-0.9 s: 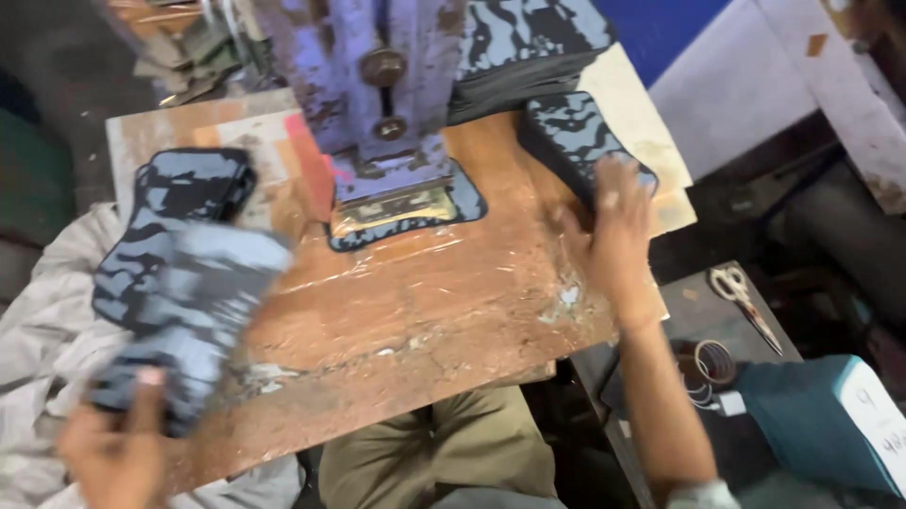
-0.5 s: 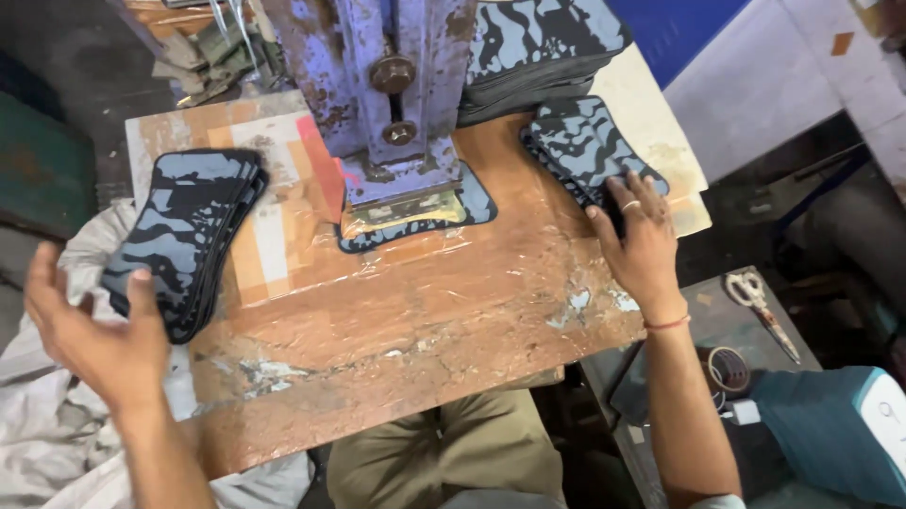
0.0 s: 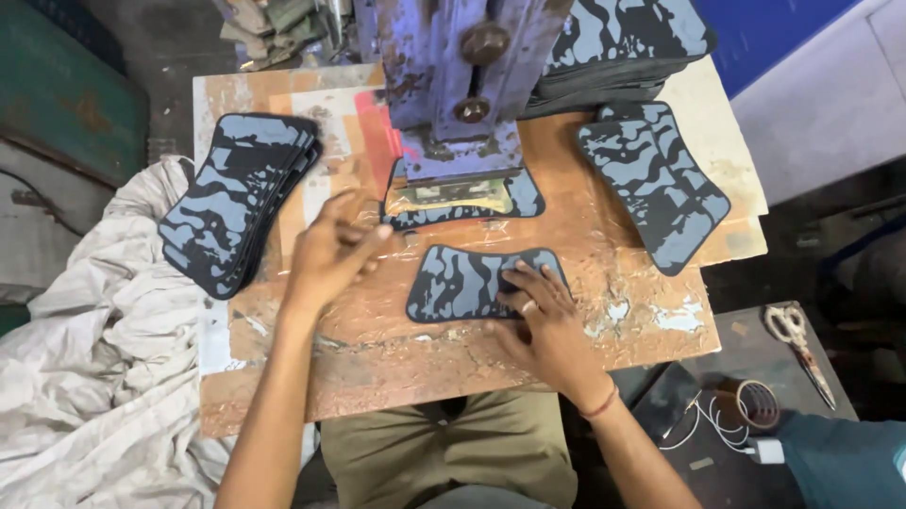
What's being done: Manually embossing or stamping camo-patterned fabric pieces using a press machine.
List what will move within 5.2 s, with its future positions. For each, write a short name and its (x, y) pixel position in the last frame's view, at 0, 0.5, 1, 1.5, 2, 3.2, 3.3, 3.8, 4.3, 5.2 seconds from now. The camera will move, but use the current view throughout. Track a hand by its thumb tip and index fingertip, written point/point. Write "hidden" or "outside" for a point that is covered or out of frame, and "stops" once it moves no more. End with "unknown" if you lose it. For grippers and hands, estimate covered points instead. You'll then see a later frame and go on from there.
camo fabric piece: (464, 206) (369, 267) (339, 307) (323, 300) (215, 195) (151, 208) (151, 208) (151, 208) (151, 208) hidden
camo fabric piece: (486, 284) (485, 286) (432, 206) (399, 210) (399, 210) (399, 210) (399, 210) (464, 177) (354, 238) (234, 181)
left hand: (384, 233)/(356, 192) (328, 316)/(323, 279) (296, 333)/(286, 314) (286, 327)/(283, 313) (204, 237)/(205, 228) (493, 378)/(471, 287) (503, 372)/(478, 287) (408, 200)/(397, 165) (290, 267)/(298, 246) (214, 233)/(195, 233)
right hand: (491, 328)/(504, 300) (442, 382)/(453, 311) (400, 271)/(411, 214) (451, 338)/(450, 288) (459, 338)/(460, 293) (471, 332)/(470, 292) (478, 335)/(466, 301) (461, 335)/(463, 294) (457, 337)/(461, 298) (464, 330)/(466, 292)

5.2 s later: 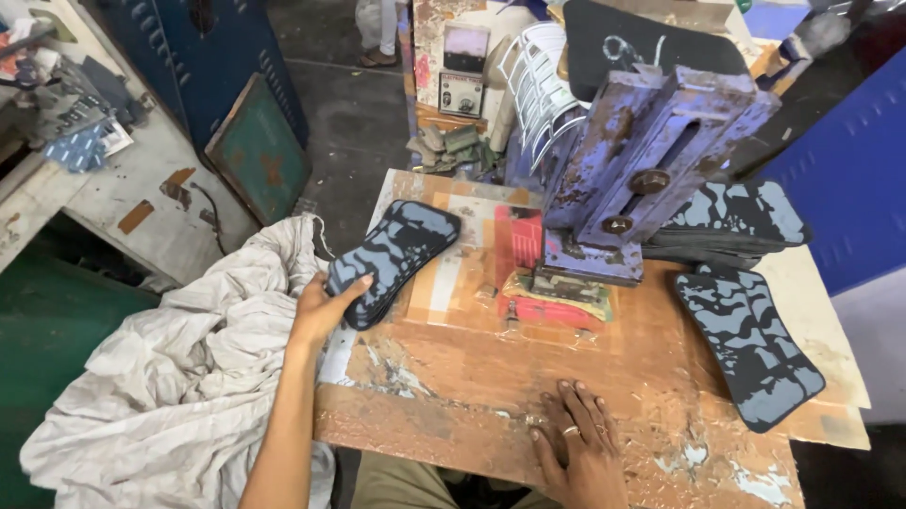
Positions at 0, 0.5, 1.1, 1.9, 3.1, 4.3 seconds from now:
stack of camo fabric pieces: (396, 269) (481, 403) (572, 429) (563, 421) (558, 436) (744, 348)
left hand: (365, 282)/(346, 278) (433, 427)/(421, 378) (523, 436)/(506, 338) (497, 426)/(487, 389) (504, 447)/(492, 404) (754, 361)/(685, 327)
right hand: (538, 433)/(550, 398) (538, 464)/(599, 373) (592, 476)/(625, 421) (582, 443)/(612, 421) (567, 466)/(602, 435) (793, 374)/(797, 372)

